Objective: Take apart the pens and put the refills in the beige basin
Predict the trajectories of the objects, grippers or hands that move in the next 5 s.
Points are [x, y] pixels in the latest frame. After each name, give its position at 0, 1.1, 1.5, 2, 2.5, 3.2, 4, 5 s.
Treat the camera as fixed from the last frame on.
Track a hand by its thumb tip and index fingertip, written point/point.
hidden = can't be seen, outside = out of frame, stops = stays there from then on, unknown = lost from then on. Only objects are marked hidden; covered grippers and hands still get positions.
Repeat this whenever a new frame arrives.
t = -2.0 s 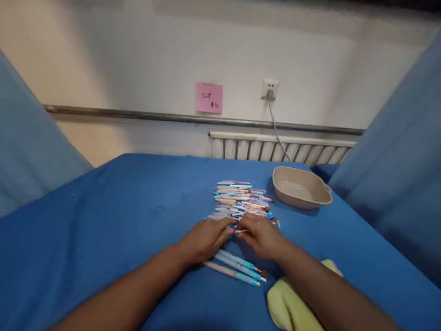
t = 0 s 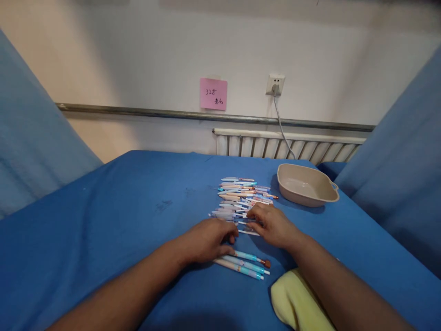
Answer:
pale blue pen with teal top: [239, 254] [237, 223] [237, 222] [237, 224] [234, 220] hidden hidden hidden
pale blue pen with teal top: [243, 263] [243, 263] [243, 263] [243, 263] [243, 263] [243, 263] [242, 247] [237, 224]
left hand: [232, 252]/[237, 243] [234, 224]/[238, 219] [232, 224]/[237, 217] [236, 226]/[237, 220] [223, 210]/[225, 213] [224, 224]/[227, 218] [230, 249]/[234, 245] [237, 231]/[241, 207]
right hand: [250, 226]/[248, 220] [243, 230]/[245, 232] [241, 228]/[243, 232] [243, 228]/[247, 232] [253, 227]/[250, 223] [250, 224]/[249, 223] [244, 230]/[242, 237] [244, 227]/[242, 231]

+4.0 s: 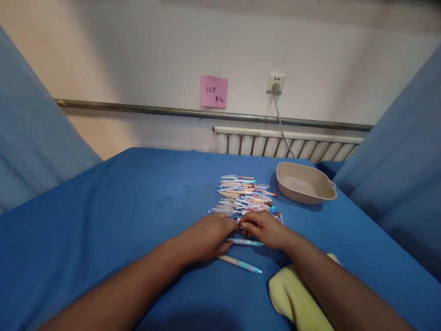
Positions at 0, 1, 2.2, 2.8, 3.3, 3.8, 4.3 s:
peach pen with teal top: [236, 262] [236, 262] [236, 262] [236, 262] [236, 241] [238, 222] [238, 223]
pale blue pen with teal top: [240, 242] [236, 220] [238, 221] hidden hidden hidden hidden
left hand: [229, 244]/[233, 240] [236, 227]/[240, 204] [233, 223]/[231, 225] [227, 228]/[226, 227] [232, 242]/[230, 242] [235, 220]/[233, 223] [233, 215]/[234, 214]
right hand: [242, 226]/[240, 233] [242, 223]/[241, 227] [244, 225]/[241, 226] [253, 215]/[250, 213] [240, 229]/[236, 232] [242, 223]/[241, 228] [244, 223]/[241, 224]

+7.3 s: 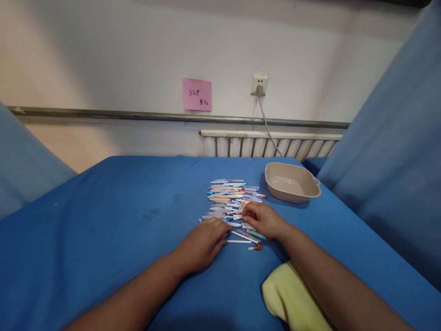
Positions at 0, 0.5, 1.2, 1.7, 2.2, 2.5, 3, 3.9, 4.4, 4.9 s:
peach pen with teal top: [231, 245] [236, 256] hidden hidden [235, 251] [231, 257] stops
yellow cloth: [292, 294] [292, 294] [382, 322] [408, 284] [408, 284] [412, 313] outside [416, 313] hidden [440, 246]
left hand: [228, 241]/[233, 236] [261, 307]/[274, 292] [261, 292]/[271, 287] [257, 271]/[265, 274] [256, 289]/[269, 293] [287, 328]/[297, 326] outside [316, 226]/[308, 237] [356, 178]/[341, 176] [346, 119]/[333, 132]
right hand: [246, 218]/[245, 219] [277, 239]/[278, 243] [300, 212]/[296, 212] [247, 221]/[244, 222] [386, 301]/[383, 296] [375, 304]/[369, 287] [387, 262]/[374, 247] [333, 254]/[326, 235] outside outside

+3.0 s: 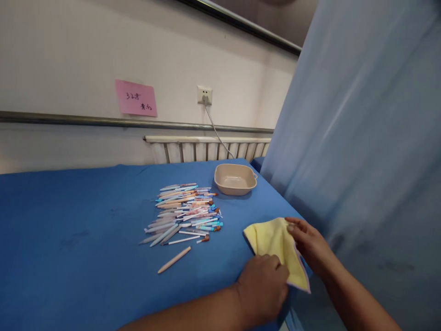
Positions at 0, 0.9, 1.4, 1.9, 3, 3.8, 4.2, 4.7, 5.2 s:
yellow cloth: [277, 248] [257, 244] [295, 207] [275, 206] [261, 227] [257, 252] [258, 254] [263, 248] [263, 248]
left hand: [286, 284]/[284, 283] [229, 212]/[229, 223] [224, 175]/[230, 175] [236, 138]/[236, 145] [237, 258]/[243, 238] unknown
right hand: [288, 228]/[285, 221] [261, 234]/[258, 221] [330, 176]/[339, 176] [313, 156]/[316, 154] [288, 228]/[297, 230] [259, 236]/[261, 236] [257, 225]/[256, 218] [243, 206]/[243, 204] [203, 213]/[204, 217]

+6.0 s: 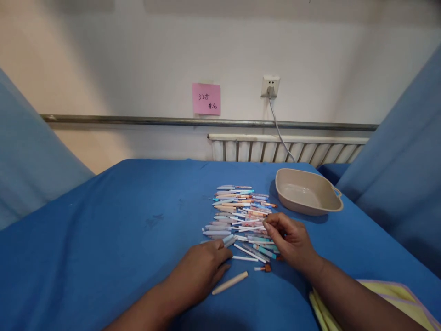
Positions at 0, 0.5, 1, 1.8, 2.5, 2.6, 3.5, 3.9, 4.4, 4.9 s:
thin white pen refill: [243, 258] [243, 258] [255, 243] [269, 226] [275, 226] [275, 227] [273, 229] [274, 229] [271, 231] [276, 229]
left hand: [227, 264]/[228, 268] [228, 258]/[229, 264] [242, 251]/[243, 252] [251, 258]/[247, 262] [250, 246]/[242, 246] [251, 248]/[243, 245] [250, 248]/[247, 243] stops
right hand: [267, 227]/[266, 230] [261, 234]/[262, 240] [255, 245]/[252, 236] [264, 219]/[263, 228] [269, 224]/[271, 230] [269, 225]/[271, 231] [265, 225]/[269, 231] [266, 226]/[269, 231] [262, 230]/[266, 234] [268, 227]/[271, 233]

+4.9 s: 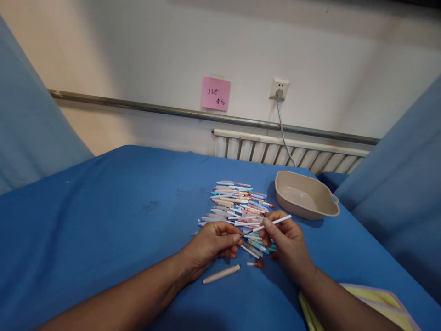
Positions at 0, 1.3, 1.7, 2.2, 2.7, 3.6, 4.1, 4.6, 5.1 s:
peach pen with teal top: [222, 274] [222, 274] [222, 274] [222, 274] [222, 274] [222, 274] [222, 274] [230, 246] [231, 245]
thin white pen refill: [272, 223] [270, 225] [270, 224] [270, 225] [270, 226] [263, 229] [267, 222] stops
left hand: [244, 238]/[240, 235] [244, 239]/[240, 236] [245, 240]/[241, 236] [244, 239]/[241, 237] [245, 239]/[241, 236] [244, 236]/[237, 230] [241, 254]/[231, 257] [240, 248]/[235, 254] [243, 243]/[236, 249]
right hand: [265, 221]/[267, 228] [262, 222]/[266, 229] [262, 221]/[265, 228] [263, 222]/[266, 228] [262, 223]/[266, 230] [253, 229]/[250, 235] [260, 220]/[259, 225] stops

